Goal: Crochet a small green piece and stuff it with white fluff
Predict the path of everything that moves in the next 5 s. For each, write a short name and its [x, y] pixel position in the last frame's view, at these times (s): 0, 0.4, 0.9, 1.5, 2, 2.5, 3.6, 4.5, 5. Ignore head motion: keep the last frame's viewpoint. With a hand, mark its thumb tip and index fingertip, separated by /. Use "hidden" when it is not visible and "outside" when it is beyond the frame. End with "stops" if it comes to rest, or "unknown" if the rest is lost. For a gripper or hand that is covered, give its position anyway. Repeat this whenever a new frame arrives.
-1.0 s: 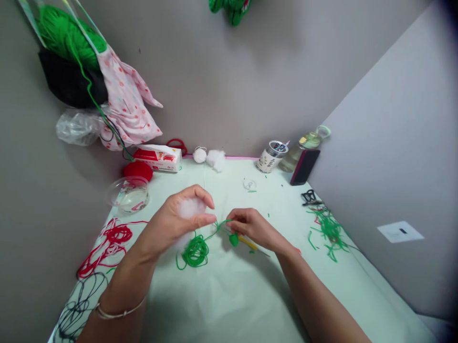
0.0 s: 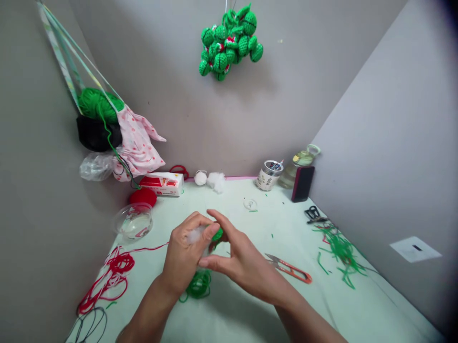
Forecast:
small green crocheted piece: [217, 233] [196, 218] [205, 230] [228, 203] [215, 209] [210, 219] [207, 219] [199, 221] [196, 222]
wad of white stuffing: [198, 237] [191, 248] [198, 254] [216, 235] [208, 238] [205, 239] [210, 253] [217, 239] [199, 239]
left hand: [218, 222]/[215, 235] [203, 208]/[197, 228] [198, 210]/[202, 224] [214, 228]/[219, 221] [213, 229]/[211, 221] [205, 235]/[208, 231] [216, 232]/[211, 231] [212, 222]/[211, 222] [202, 227]/[194, 226]
right hand: [198, 260]/[206, 211] [234, 219]/[235, 238] [213, 241]/[222, 254] [225, 208]/[225, 220] [227, 233]/[230, 242] [223, 236]/[227, 253] [220, 231]/[226, 244] [226, 225]/[232, 234] [213, 247]/[212, 246]

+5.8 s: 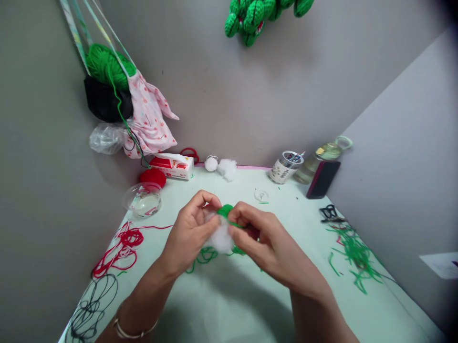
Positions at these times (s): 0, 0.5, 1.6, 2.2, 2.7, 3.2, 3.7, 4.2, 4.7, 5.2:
small green crocheted piece: [225, 211] [234, 205] [222, 214] [234, 208] [219, 211] [231, 203] [221, 209] [224, 209] [240, 210] [218, 205]
wad of white stuffing: [220, 234] [225, 225] [210, 222] [227, 232] [213, 228] [226, 226] [216, 230] [221, 234] [239, 236] [219, 223]
left hand: [229, 215]/[218, 209] [233, 218]/[224, 209] [222, 214]/[214, 213] [235, 216]/[226, 214] [220, 210]/[210, 213] [228, 214]/[223, 206] [222, 212]/[211, 213] [227, 214]/[216, 213] [235, 218]/[230, 217] [221, 207]/[215, 202]
right hand: [233, 230]/[238, 236] [237, 216]/[248, 226] [227, 237]/[237, 242] [235, 217]/[250, 231] [226, 233]/[232, 239] [235, 212]/[245, 226] [228, 224]/[239, 233] [232, 226]/[241, 235] [235, 208]/[256, 227] [229, 220]/[231, 231]

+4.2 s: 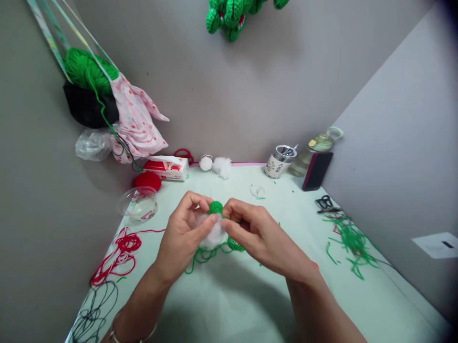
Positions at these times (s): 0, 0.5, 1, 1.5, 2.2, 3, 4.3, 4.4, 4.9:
small green crocheted piece: [215, 208] [232, 207] [210, 204] [210, 205] [216, 211] [219, 213] [223, 207] [222, 208] [211, 209]
wad of white stuffing: [213, 232] [232, 233] [212, 222] [207, 225] [211, 230] [222, 238] [217, 227] [220, 230] [208, 230]
left hand: [219, 212]/[208, 212] [227, 216]/[222, 215] [213, 205]/[207, 201] [213, 205]/[210, 204] [219, 211]/[211, 210] [222, 214]/[215, 210] [219, 208]/[215, 212] [223, 212]/[217, 212] [212, 206]/[207, 209]
right hand: [224, 224]/[234, 232] [227, 206]/[248, 223] [221, 218]/[223, 229] [222, 214]/[223, 210] [222, 221]/[226, 237] [219, 218]/[234, 233] [227, 217]/[235, 227] [227, 216]/[236, 227] [220, 224]/[223, 231]

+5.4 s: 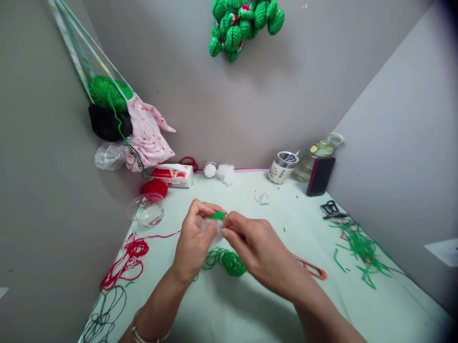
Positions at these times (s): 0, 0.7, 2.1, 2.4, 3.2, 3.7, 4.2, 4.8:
left hand: [221, 215]/[212, 217] [215, 215]/[207, 215] [218, 215]/[211, 213] [224, 219]/[220, 213] [219, 218]/[213, 219] [211, 214]/[204, 214] [224, 220]/[215, 219] [214, 211]/[219, 212]
right hand: [224, 228]/[227, 240] [220, 222]/[227, 231] [220, 230]/[228, 246] [227, 223]/[238, 238] [224, 239]/[226, 252] [227, 223]/[229, 218] [229, 221]/[235, 237] [232, 222]/[236, 236]

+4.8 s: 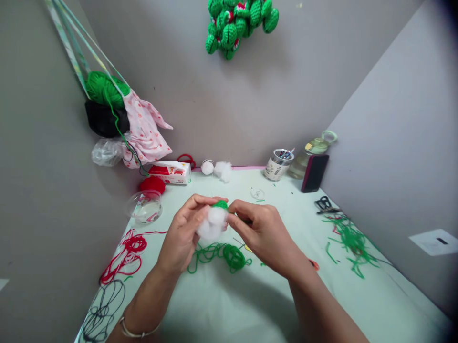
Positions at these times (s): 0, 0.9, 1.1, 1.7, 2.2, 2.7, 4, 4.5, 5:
small green crocheted piece: [220, 205] [209, 206] [209, 207] [214, 214] [221, 208] [214, 208] [215, 212] [222, 207] [219, 208]
wad of white stuffing: [213, 223] [209, 223] [210, 224] [208, 229] [216, 228] [213, 227] [209, 233] [220, 220] [221, 225]
left hand: [211, 204]/[215, 205] [212, 207]/[203, 206] [211, 208]/[203, 208] [216, 210]/[207, 215] [222, 215]/[211, 210] [215, 210]/[207, 211] [215, 210]/[209, 213] [221, 209]/[212, 210] [217, 214]/[213, 212]
right hand: [228, 216]/[231, 229] [224, 210]/[228, 213] [218, 216]/[219, 224] [221, 226]/[220, 238] [231, 217]/[236, 226] [221, 217]/[229, 229] [219, 223]/[223, 235] [227, 214]/[230, 230] [225, 217]/[234, 230]

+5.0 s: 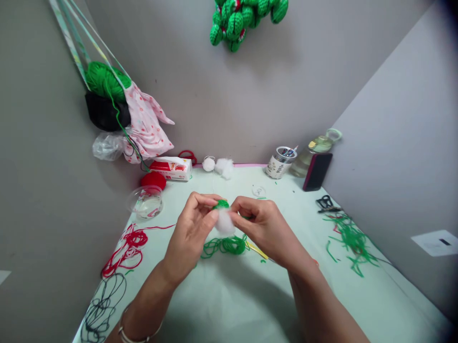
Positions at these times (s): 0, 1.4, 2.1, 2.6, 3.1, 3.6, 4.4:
small green crocheted piece: [222, 205] [209, 202] [214, 207] [220, 204] [211, 203] [220, 206] [202, 203]
wad of white stuffing: [224, 222] [206, 219] [214, 224] [219, 223] [209, 220] [216, 224] [208, 218]
left hand: [220, 210]/[216, 208] [209, 198]/[207, 198] [212, 205]/[211, 204] [222, 209]/[217, 204] [211, 201]/[208, 200] [215, 204]/[217, 203] [206, 204]/[211, 198]
right hand: [228, 214]/[236, 226] [222, 212]/[223, 220] [222, 219]/[224, 229] [226, 213]/[232, 226] [220, 220]/[227, 233] [224, 211]/[227, 221] [217, 213]/[211, 227]

